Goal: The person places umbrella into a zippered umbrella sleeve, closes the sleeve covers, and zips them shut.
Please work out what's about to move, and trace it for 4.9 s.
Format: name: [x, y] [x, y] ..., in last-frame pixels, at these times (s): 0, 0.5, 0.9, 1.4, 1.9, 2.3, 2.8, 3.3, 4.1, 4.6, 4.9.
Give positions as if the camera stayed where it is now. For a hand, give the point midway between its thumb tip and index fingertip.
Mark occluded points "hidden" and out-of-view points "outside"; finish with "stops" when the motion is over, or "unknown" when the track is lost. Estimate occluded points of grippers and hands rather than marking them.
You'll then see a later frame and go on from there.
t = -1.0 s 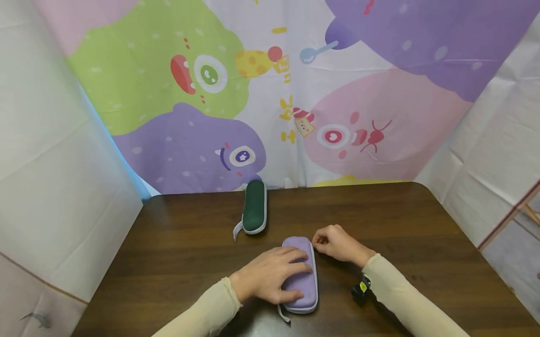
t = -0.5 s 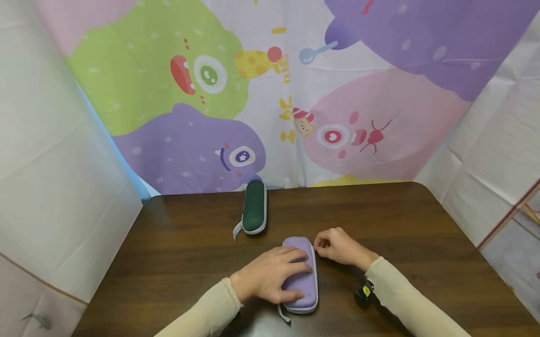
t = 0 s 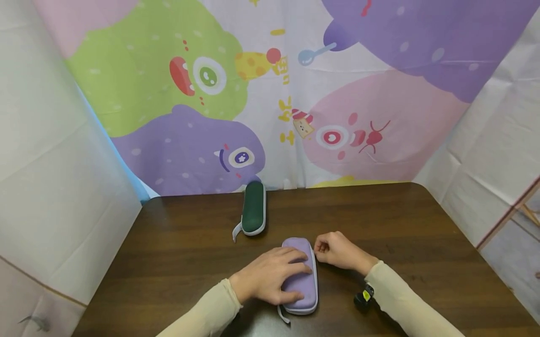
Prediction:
left hand: [302, 277] [302, 277] [302, 276] [304, 261] [303, 245] [301, 246] [303, 248] [302, 248] [304, 249] stops

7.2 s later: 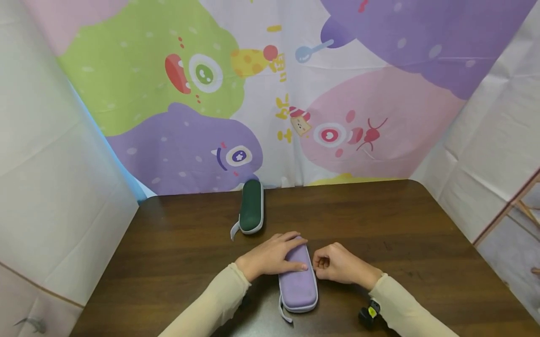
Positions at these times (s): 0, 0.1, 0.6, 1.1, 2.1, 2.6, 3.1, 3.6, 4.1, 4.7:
right hand: [312, 266] [312, 266] [313, 267] [314, 270] [315, 273] [315, 274] [315, 277] [316, 281] [317, 280] [311, 263]

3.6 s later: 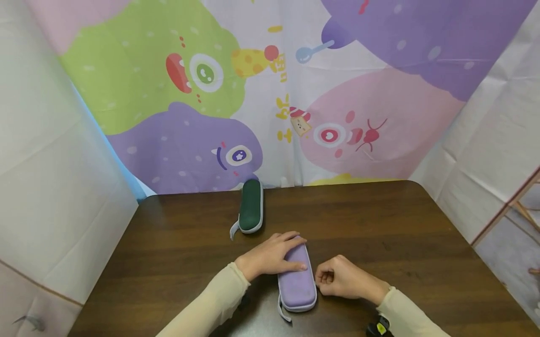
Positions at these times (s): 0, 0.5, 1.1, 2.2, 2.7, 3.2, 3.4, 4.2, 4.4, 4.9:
left hand: [302, 249] [300, 249] [282, 252] [287, 272] [286, 271] stops
right hand: [315, 281] [316, 279] [310, 263] [304, 254] [305, 253] [307, 253] [308, 253] [316, 253] stops

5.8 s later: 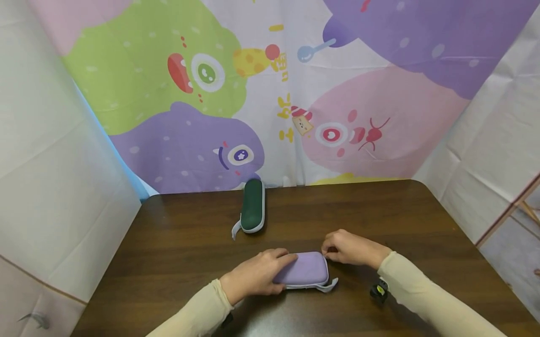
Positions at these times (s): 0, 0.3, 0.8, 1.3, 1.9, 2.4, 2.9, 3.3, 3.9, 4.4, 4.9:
purple zippered umbrella case: [294, 271] [295, 270] [295, 270] [295, 270] [295, 270] [295, 262] [293, 259] stops
left hand: [288, 265] [288, 265] [288, 266] [289, 265] [289, 265] [288, 257] [287, 255] stops
right hand: [320, 253] [321, 253] [322, 255] [325, 257] [327, 261] [325, 253] [324, 252] [324, 253] [322, 256] stops

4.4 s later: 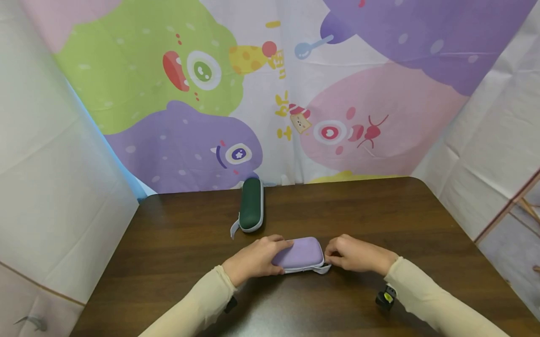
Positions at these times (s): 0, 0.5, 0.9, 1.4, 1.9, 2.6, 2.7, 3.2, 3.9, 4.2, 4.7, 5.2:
purple zippered umbrella case: [290, 256] [290, 256] [290, 256] [290, 255] [290, 256] [290, 256] [290, 256] [288, 256] [272, 263] [255, 268] [233, 265] [222, 257]
left hand: [286, 252] [286, 252] [285, 252] [286, 252] [286, 252] [285, 252] [284, 252] [263, 246] [246, 249] [232, 252] [212, 248] [208, 235]
right hand: [321, 258] [320, 258] [320, 260] [319, 262] [318, 264] [314, 267] [316, 265] [307, 233] [290, 251] [274, 259] [249, 264] [234, 267]

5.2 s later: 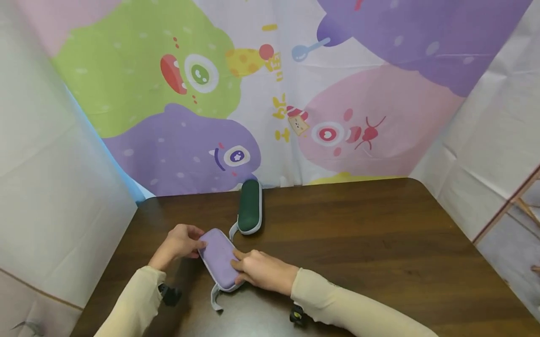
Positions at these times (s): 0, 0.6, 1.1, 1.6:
purple zippered umbrella case: [221, 259] [210, 252] [208, 237] [211, 223]
left hand: [207, 238] [204, 231] [203, 224] [206, 211]
right hand: [232, 270] [218, 265] [214, 251] [216, 237]

